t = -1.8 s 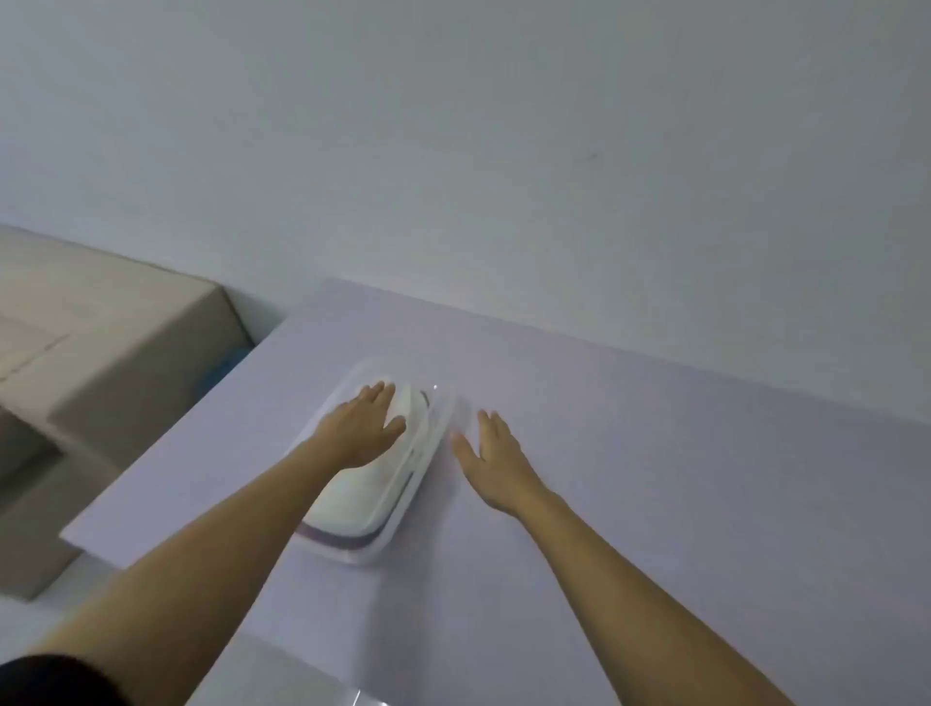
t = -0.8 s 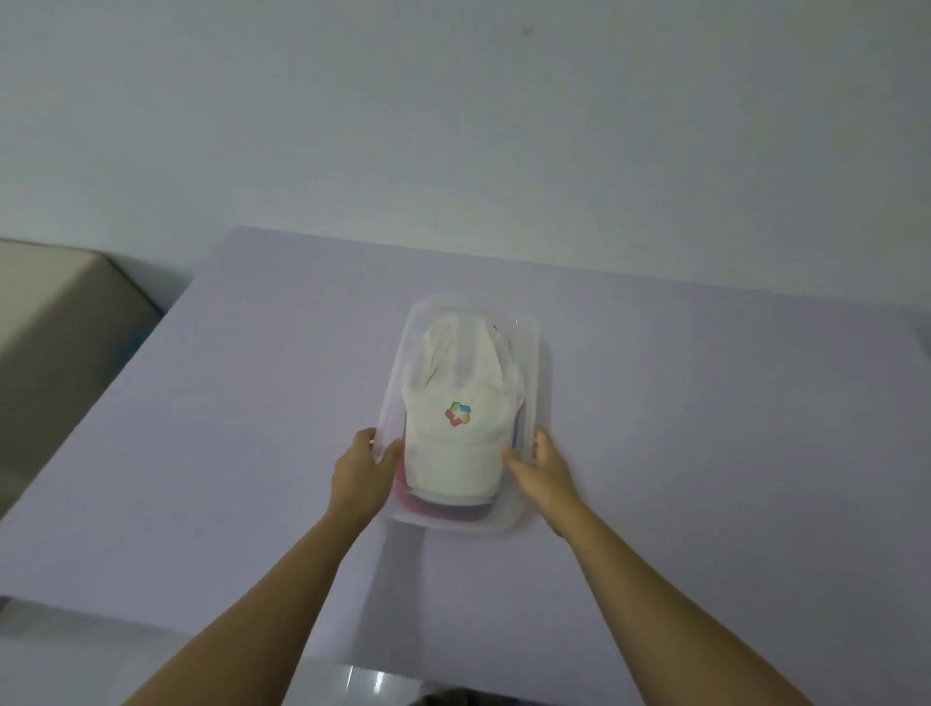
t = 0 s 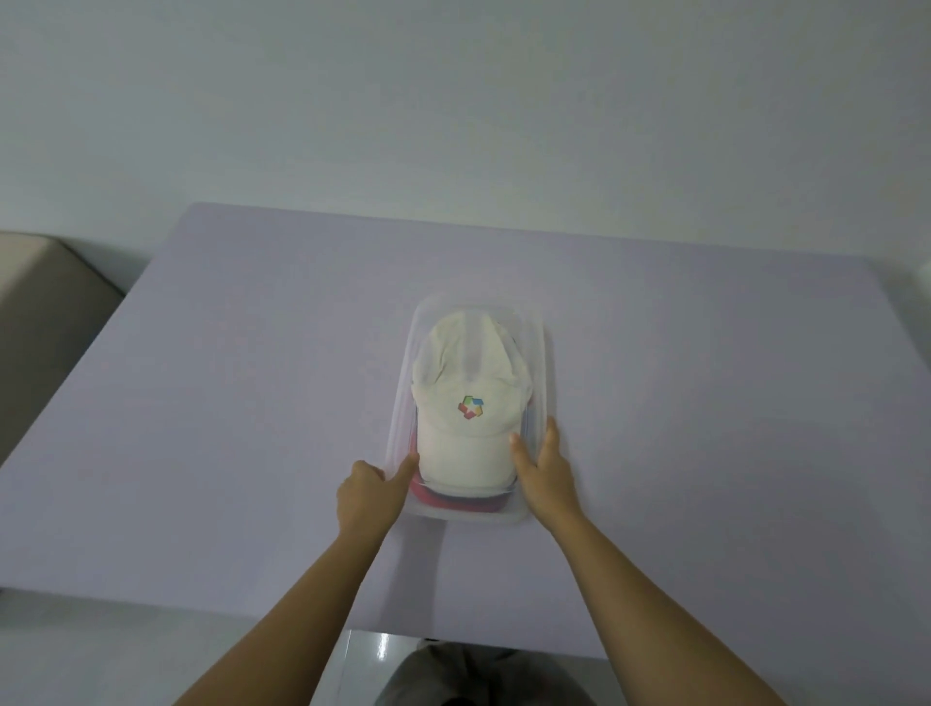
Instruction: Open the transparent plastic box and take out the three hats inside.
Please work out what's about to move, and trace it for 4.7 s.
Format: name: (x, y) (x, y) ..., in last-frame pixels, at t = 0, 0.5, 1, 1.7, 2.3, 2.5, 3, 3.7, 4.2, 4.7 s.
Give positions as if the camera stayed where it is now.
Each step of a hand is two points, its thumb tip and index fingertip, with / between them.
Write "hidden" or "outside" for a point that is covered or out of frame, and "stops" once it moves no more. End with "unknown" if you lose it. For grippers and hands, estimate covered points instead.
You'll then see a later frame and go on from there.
transparent plastic lid: (470, 406) (469, 405) (467, 396) (323, 403) (341, 413) (340, 405) stops
white cap with colorful logo: (470, 403) (469, 403) (469, 403) (469, 403) (469, 403) (469, 403) (467, 391) (634, 335) (599, 312) (598, 313)
red cap with black patch: (444, 501) (438, 497) (438, 497) (438, 497) (438, 497) (438, 497) (438, 497) (438, 497) (438, 497) (465, 411)
left hand: (412, 453)/(385, 485) (413, 455)/(381, 492) (407, 440)/(390, 452) (249, 448)/(248, 433) (283, 464)/(260, 439) (319, 428)/(288, 397) (403, 406)/(392, 376) stops
right hand: (512, 433)/(550, 415) (520, 431)/(550, 414) (531, 423)/(546, 405) (530, 470)/(546, 424) (524, 467)/(548, 422) (489, 466)/(493, 403) (483, 486)/(461, 400) (655, 430)/(625, 366) (600, 377)/(575, 331) (477, 506)/(450, 419)

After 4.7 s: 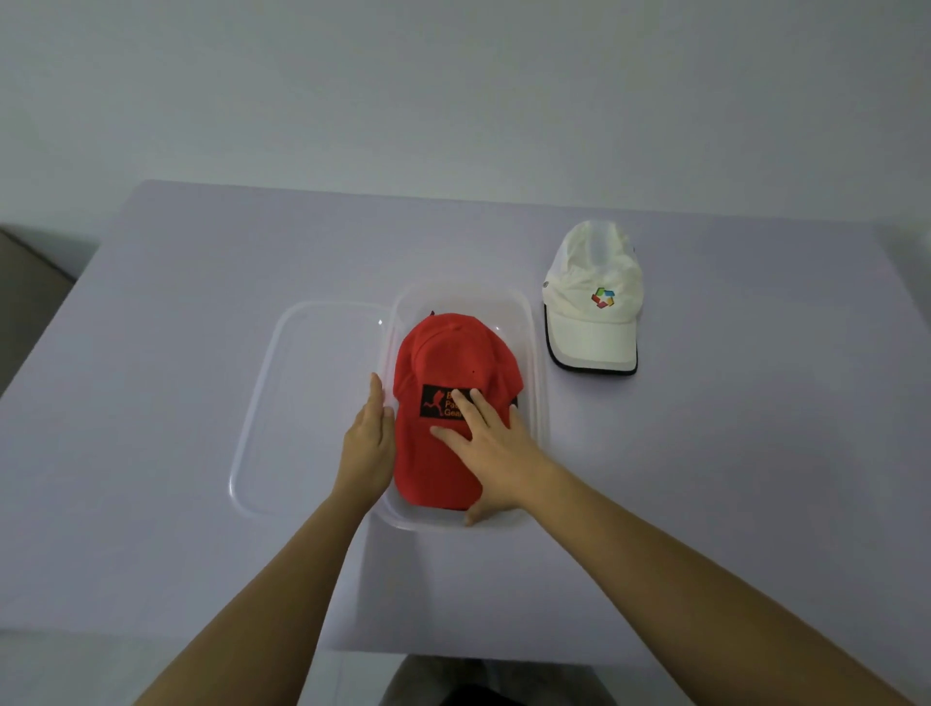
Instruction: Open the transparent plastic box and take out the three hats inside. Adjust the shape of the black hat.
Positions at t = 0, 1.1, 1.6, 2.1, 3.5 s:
red cap with black patch: (452, 406) (731, 339) (755, 402) (898, 421) (898, 421)
black cap with maroon brim: (514, 422) (514, 422) (462, 426) (498, 375) (609, 449)
left hand: (386, 405)/(372, 373) (400, 408)/(375, 374) (467, 382)/(433, 381) (497, 319)/(465, 330) (633, 565)/(611, 480)
right hand: (467, 517)/(434, 421) (762, 464)/(753, 383) (797, 508)/(768, 429) (634, 408)/(635, 365) (653, 548)/(674, 486)

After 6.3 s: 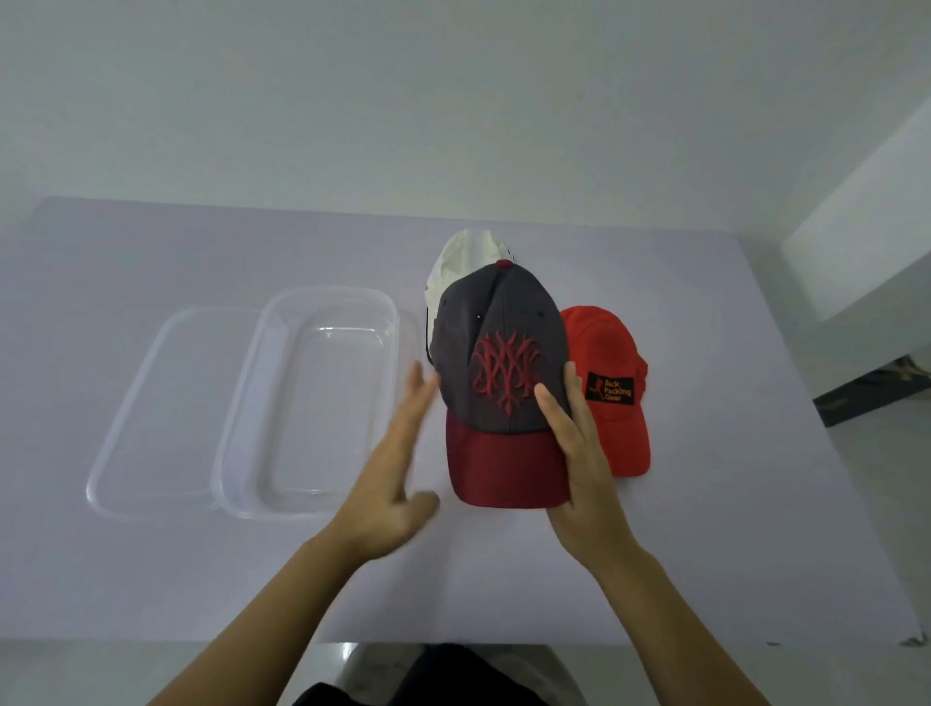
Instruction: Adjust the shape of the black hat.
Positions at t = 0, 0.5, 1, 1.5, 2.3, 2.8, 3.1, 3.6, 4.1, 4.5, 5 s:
black cap with maroon brim: (502, 381) (479, 408) (492, 419) (483, 453) (489, 471) (479, 467) (472, 460) (465, 456) (469, 458) (478, 468) (480, 470)
left hand: (442, 488)/(451, 375) (428, 301)/(461, 307) (469, 299)/(499, 321) (474, 331)/(464, 379) (456, 383)/(451, 407) (477, 368)/(480, 384) (469, 361)/(458, 395) (467, 358)/(451, 393) (470, 360)/(455, 394) (476, 368)/(461, 405) (459, 375)/(449, 405)
right hand: (517, 447)/(540, 380) (504, 482)/(504, 418) (526, 350)/(502, 335) (513, 387)/(505, 370) (503, 392)/(496, 412) (497, 387)/(483, 400) (514, 393)/(496, 410) (509, 398)/(495, 410) (508, 392)/(509, 420) (497, 384)/(484, 401) (503, 386)/(498, 411)

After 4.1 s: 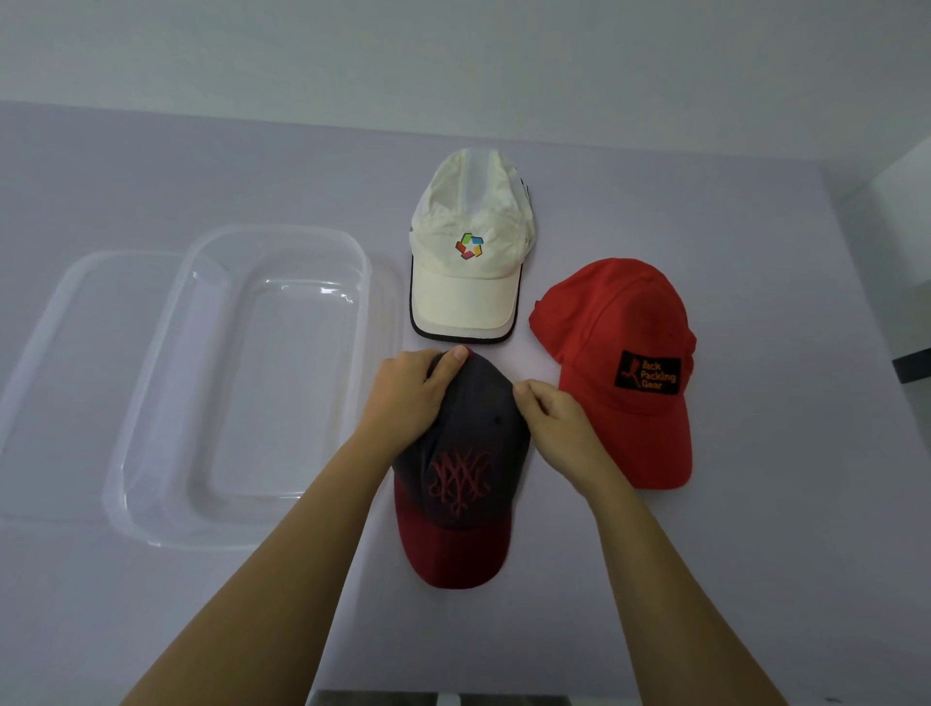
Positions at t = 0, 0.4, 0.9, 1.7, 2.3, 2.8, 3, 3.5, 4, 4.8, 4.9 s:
black cap with maroon brim: (460, 466) (471, 480) (474, 481) (473, 476) (474, 472) (464, 456) (464, 456) (463, 456) (461, 455) (468, 456) (469, 455)
left hand: (464, 341)/(444, 382) (472, 350)/(451, 399) (449, 359)/(435, 398) (426, 363)/(418, 396) (410, 401)/(398, 354) (426, 449)/(390, 402) (404, 419)/(371, 396) (396, 390)/(412, 396) (391, 394)/(413, 391) (383, 383)/(410, 389) (390, 385)/(417, 392)
right hand: (514, 383)/(514, 419) (500, 372)/(483, 392) (508, 375)/(501, 406) (516, 377)/(516, 411) (526, 480)/(551, 412) (482, 514)/(529, 429) (476, 524)/(529, 434) (474, 529)/(524, 436) (469, 343)/(470, 351) (495, 345)/(495, 343) (523, 360)/(509, 367)

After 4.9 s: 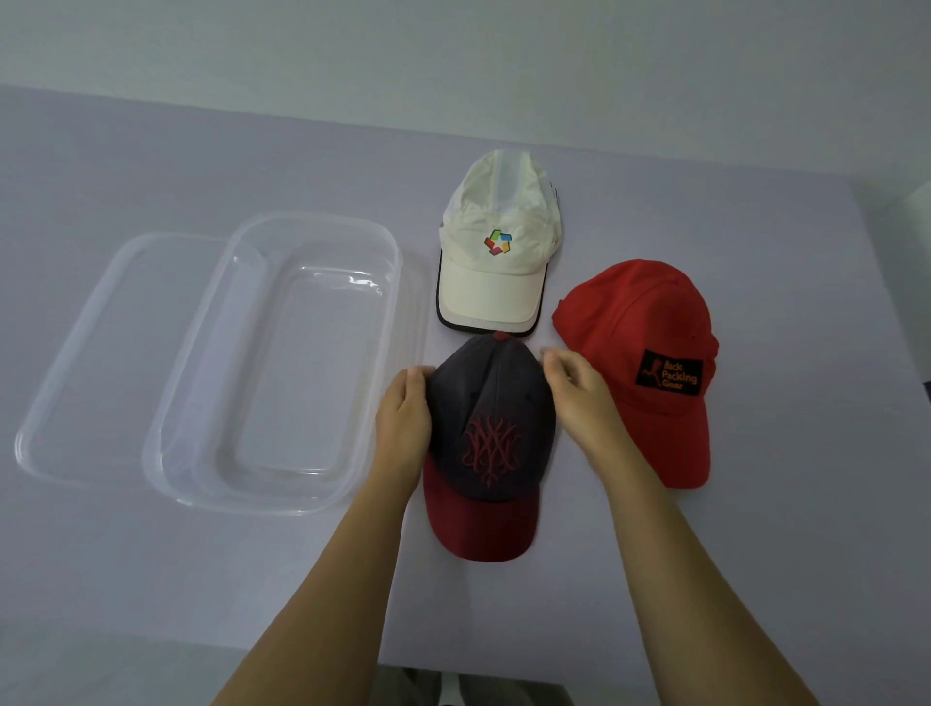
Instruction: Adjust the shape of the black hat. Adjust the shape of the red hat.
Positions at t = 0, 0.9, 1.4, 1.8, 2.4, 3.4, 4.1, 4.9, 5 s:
red cap with black patch: (643, 368) (643, 368) (643, 368) (643, 368) (704, 374) (722, 365) (711, 407) (699, 419) (742, 451)
black cap with maroon brim: (487, 444) (489, 440) (491, 430) (498, 428) stops
left hand: (415, 370)/(440, 379) (422, 386)/(398, 366) (449, 421)/(411, 393) (602, 450)/(590, 373) (646, 468)/(678, 385) (711, 450)/(671, 358) (574, 435)/(620, 359) (748, 332)/(753, 344) (792, 357)/(802, 369)
right hand: (545, 353)/(531, 360) (569, 407)/(568, 388) (520, 445)/(544, 405) (661, 489)/(714, 420) (737, 463)/(783, 401) (760, 467)/(790, 395) (777, 495)/(794, 434) (867, 449)/(845, 372) (907, 418)/(809, 352)

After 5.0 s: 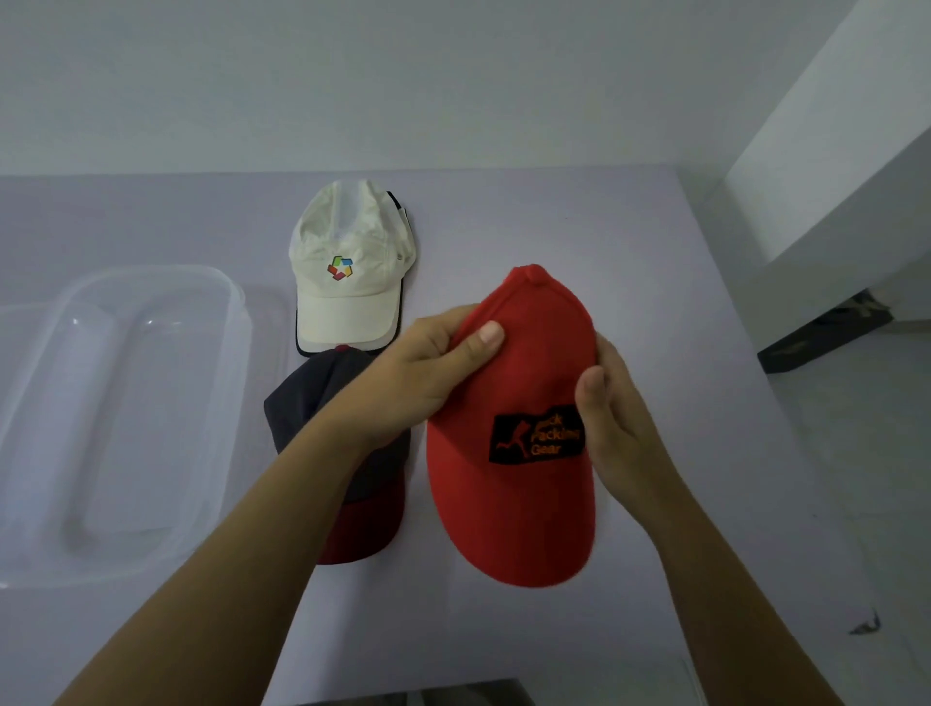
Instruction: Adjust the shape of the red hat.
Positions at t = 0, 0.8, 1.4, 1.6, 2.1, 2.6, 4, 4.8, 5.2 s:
red cap with black patch: (516, 422) (512, 463) (505, 456) (507, 454) (516, 449) (510, 449) (510, 441) (542, 424) (536, 428)
left hand: (502, 330)/(528, 339) (498, 350)/(492, 376) (479, 348)/(473, 377) (478, 352)/(468, 384) (485, 339)/(489, 365) (515, 348)/(519, 362) (505, 329)/(492, 359) (489, 338)/(496, 372) (471, 327)/(496, 378)
right hand: (586, 367)/(553, 323) (555, 356)/(545, 392) (534, 355)/(547, 392) (533, 353)/(537, 390) (531, 343)/(519, 368) (528, 338)/(518, 363) (518, 383)/(504, 373) (589, 347)/(553, 327) (583, 351)/(548, 331)

